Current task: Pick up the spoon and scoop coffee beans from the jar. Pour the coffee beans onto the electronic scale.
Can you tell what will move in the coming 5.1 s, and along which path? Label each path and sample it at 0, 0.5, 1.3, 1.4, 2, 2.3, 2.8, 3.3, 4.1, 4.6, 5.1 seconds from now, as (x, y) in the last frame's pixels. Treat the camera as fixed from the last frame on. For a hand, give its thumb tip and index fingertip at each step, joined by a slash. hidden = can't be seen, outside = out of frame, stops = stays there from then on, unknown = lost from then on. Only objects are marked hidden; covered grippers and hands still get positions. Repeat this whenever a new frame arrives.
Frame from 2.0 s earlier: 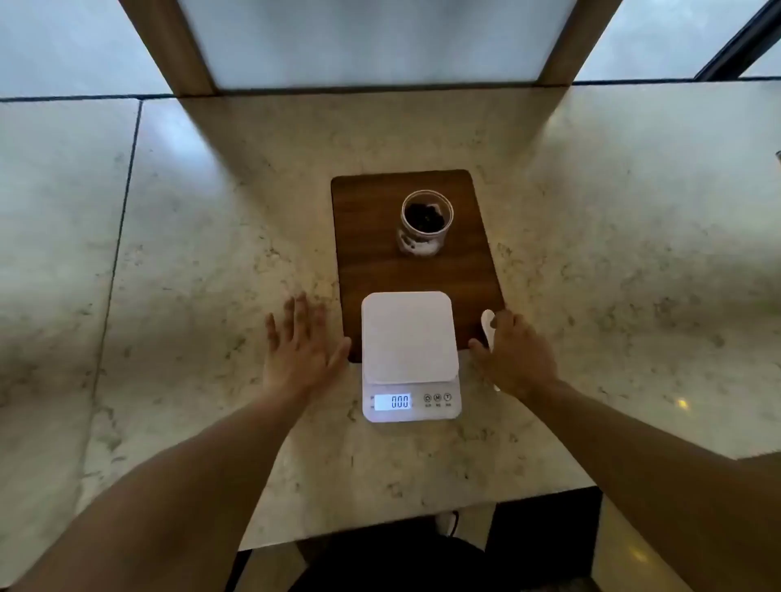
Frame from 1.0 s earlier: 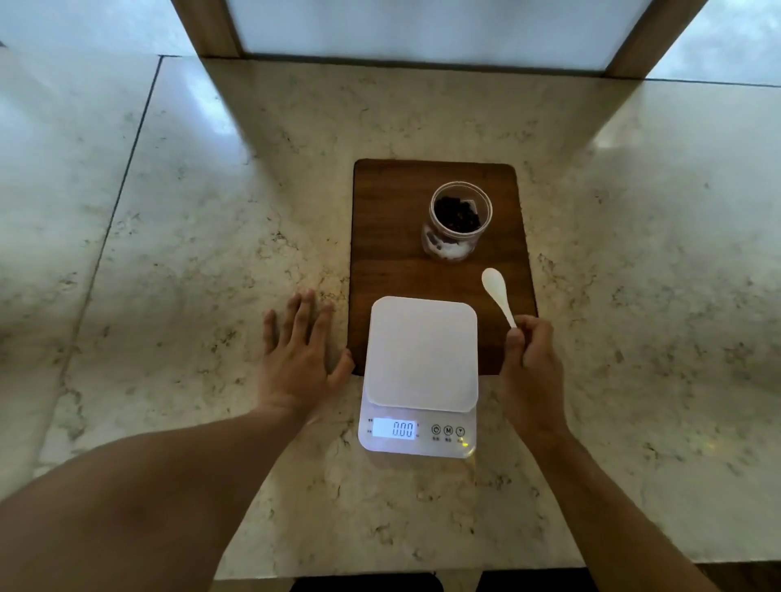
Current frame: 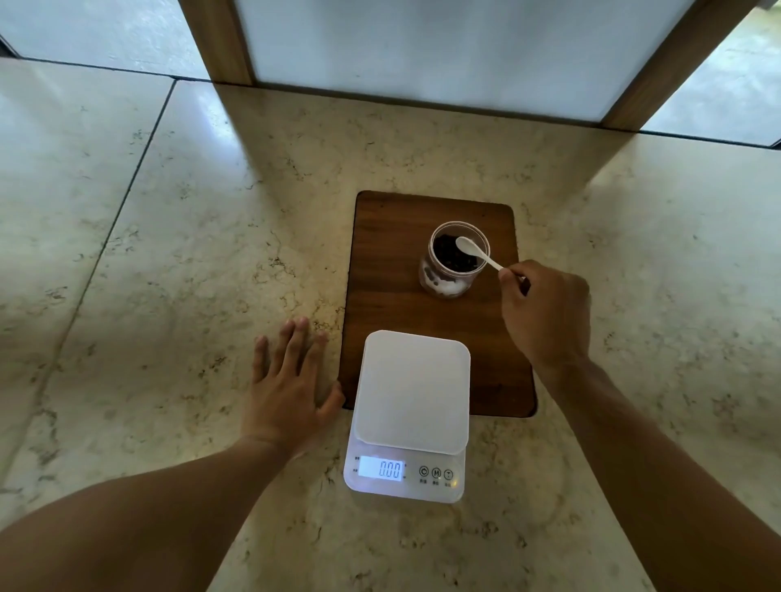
white plastic spoon: (487, 259) (477, 260) (475, 262) (475, 262) (481, 262) (485, 264) (501, 279) (485, 354) (458, 397) stops
right hand: (505, 267)/(505, 273) (497, 265)/(490, 286) (489, 262)/(486, 269) (490, 264)/(489, 269) (496, 270)/(491, 277) (502, 273)/(496, 281) (525, 290)/(515, 302) (511, 363)/(502, 375) (483, 413)/(475, 412) stops

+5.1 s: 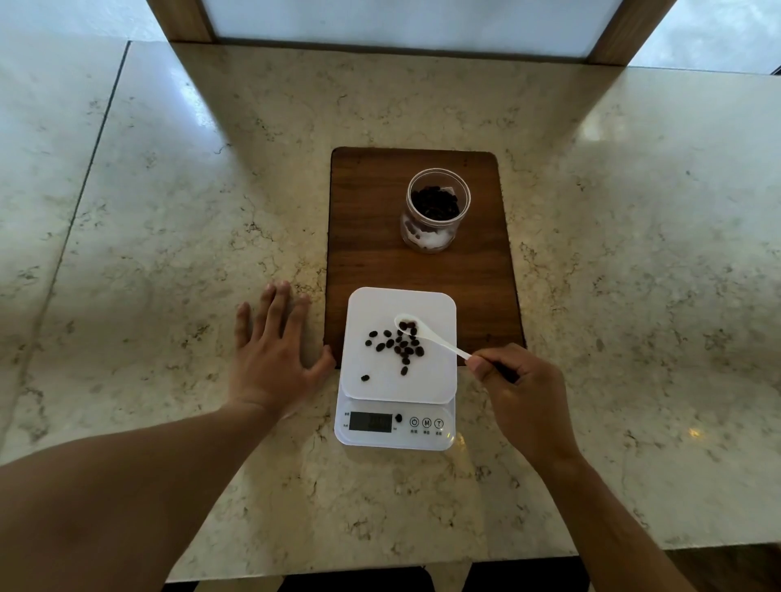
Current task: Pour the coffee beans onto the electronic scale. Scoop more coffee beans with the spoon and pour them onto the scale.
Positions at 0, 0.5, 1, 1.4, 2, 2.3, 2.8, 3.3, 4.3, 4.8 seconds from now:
white plastic spoon: (444, 344) (454, 331) (472, 249) (474, 203) (458, 210) (454, 215) (453, 216) (456, 213) (468, 209) (467, 230)
right hand: (474, 361)/(467, 358) (484, 349)/(480, 345) (496, 264)/(493, 263) (497, 207)/(492, 212) (486, 210)/(480, 233) (482, 214)/(473, 228) (465, 216)/(462, 220) (473, 216)/(471, 221) (490, 220)/(485, 226) (495, 241)/(487, 250)

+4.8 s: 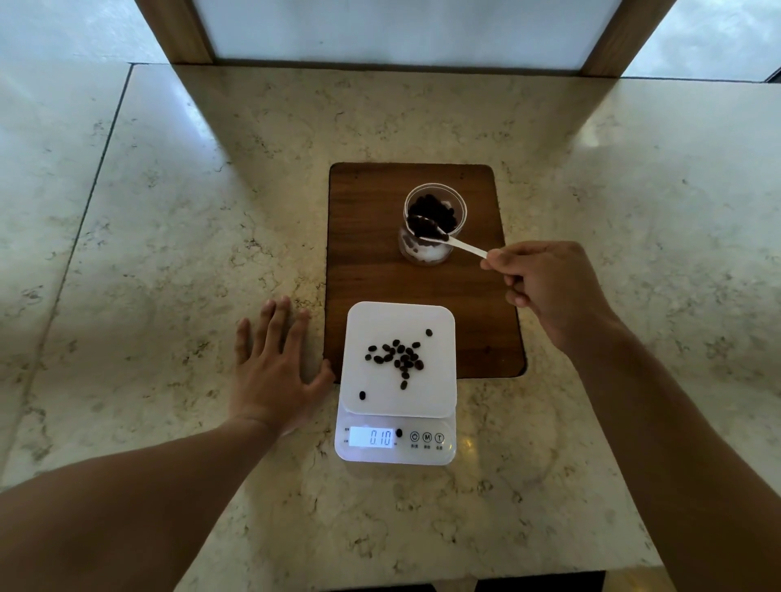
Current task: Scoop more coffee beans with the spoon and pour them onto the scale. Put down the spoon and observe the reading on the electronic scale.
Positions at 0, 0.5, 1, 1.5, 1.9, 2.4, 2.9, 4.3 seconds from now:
white plastic spoon: (463, 245) (456, 336) (452, 354) (447, 355) (448, 345) (444, 350) (464, 343) (497, 387)
right hand: (491, 256)/(483, 265) (485, 340)/(475, 351) (481, 358)/(472, 364) (473, 367)/(466, 363) (480, 362)/(476, 351) (474, 368)/(470, 357) (491, 365)/(481, 370) (496, 416)/(501, 417)

